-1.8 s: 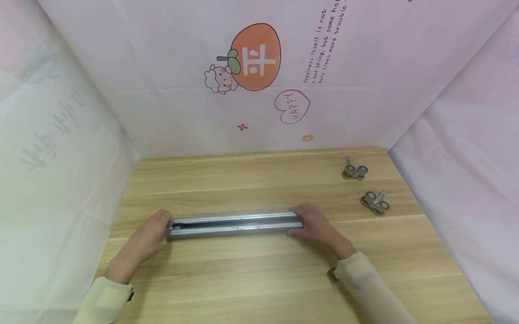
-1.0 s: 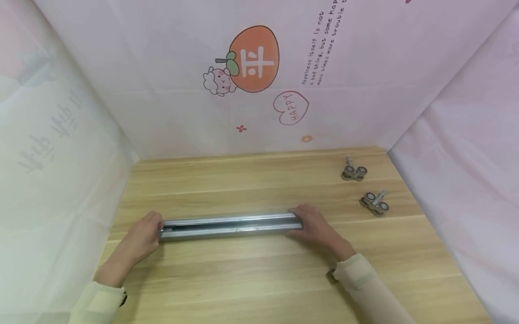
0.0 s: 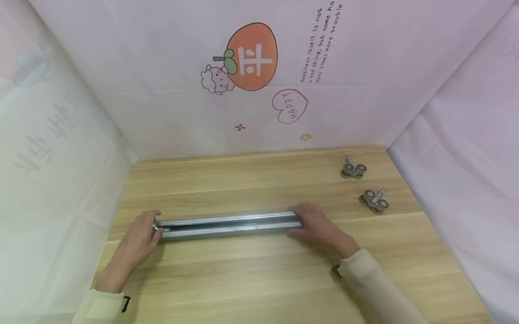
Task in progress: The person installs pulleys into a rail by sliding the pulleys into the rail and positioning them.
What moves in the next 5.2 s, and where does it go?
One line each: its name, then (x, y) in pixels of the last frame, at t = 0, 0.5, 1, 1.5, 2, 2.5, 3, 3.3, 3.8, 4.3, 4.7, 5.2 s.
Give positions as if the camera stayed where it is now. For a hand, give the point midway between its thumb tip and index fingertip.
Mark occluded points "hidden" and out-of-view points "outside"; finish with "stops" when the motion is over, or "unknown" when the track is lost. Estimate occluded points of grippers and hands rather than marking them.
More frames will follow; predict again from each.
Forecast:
right hand: (294, 221) (321, 211) (365, 183) (391, 182) (393, 186) (387, 189) (385, 190) (386, 190) (386, 188) (387, 188) (386, 190) (379, 200)

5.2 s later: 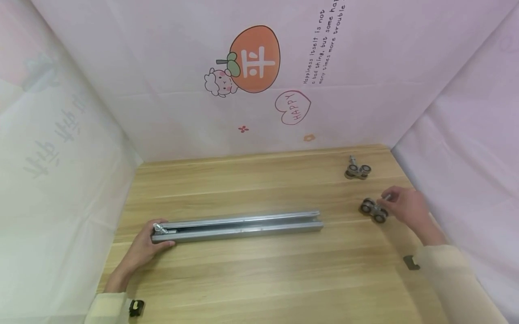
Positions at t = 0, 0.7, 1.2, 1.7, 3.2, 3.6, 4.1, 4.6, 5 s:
metal four-wheel pulley with bolt: (375, 210) (371, 210) (371, 210) (371, 211) (348, 216) (339, 217) (332, 219) (328, 220) (327, 220)
right hand: (384, 201) (379, 206) (379, 207) (380, 207) (357, 212) (348, 213) (341, 215) (337, 216) (336, 216)

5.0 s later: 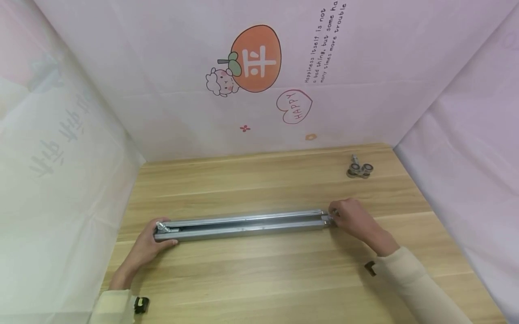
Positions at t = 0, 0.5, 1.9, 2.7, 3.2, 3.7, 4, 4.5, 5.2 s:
metal four-wheel pulley with bolt: (329, 219) (325, 217) (316, 217) (307, 218) (303, 218) (300, 219) (296, 219) (291, 220) (285, 220)
right hand: (338, 215) (332, 216) (321, 217) (311, 218) (307, 218) (304, 219) (301, 219) (297, 220) (291, 220)

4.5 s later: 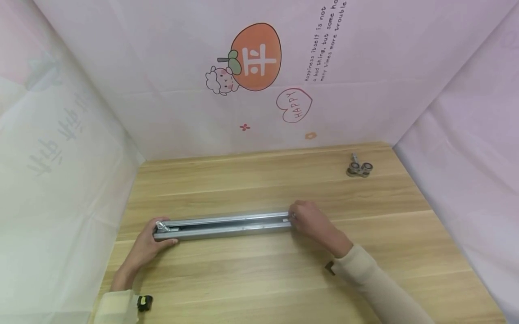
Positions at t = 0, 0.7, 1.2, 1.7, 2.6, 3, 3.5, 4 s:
metal four-wheel pulley with bolt: (291, 219) (285, 219) (277, 220) (270, 220) (260, 221) (254, 221) (248, 222) (244, 222)
right hand: (296, 218) (291, 219) (283, 220) (275, 220) (266, 220) (260, 221) (254, 221) (250, 222)

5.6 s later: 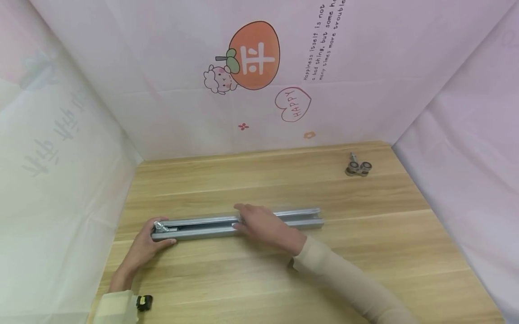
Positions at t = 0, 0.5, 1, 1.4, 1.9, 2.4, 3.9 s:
metal four-wheel pulley with bolt: (358, 167) (358, 167) (358, 167) (358, 167) (357, 168) (356, 168) (359, 178)
right hand: (240, 216) (277, 184) (333, 152) (360, 148) (360, 159) (359, 160) (367, 163)

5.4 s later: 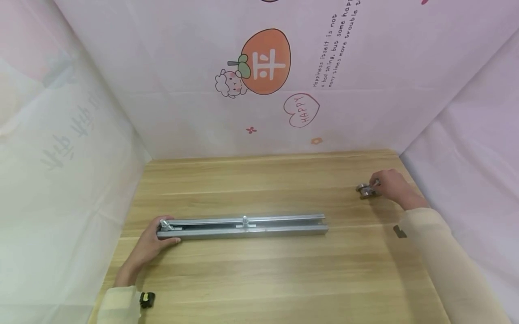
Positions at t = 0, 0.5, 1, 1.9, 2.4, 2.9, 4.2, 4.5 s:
metal four-wheel pulley with bolt: (367, 190) (366, 191) (365, 197) (360, 206) (353, 212) (347, 221) (335, 224) (334, 224)
right hand: (378, 188) (377, 189) (376, 194) (369, 205) (364, 210) (355, 219) (341, 223) (340, 223)

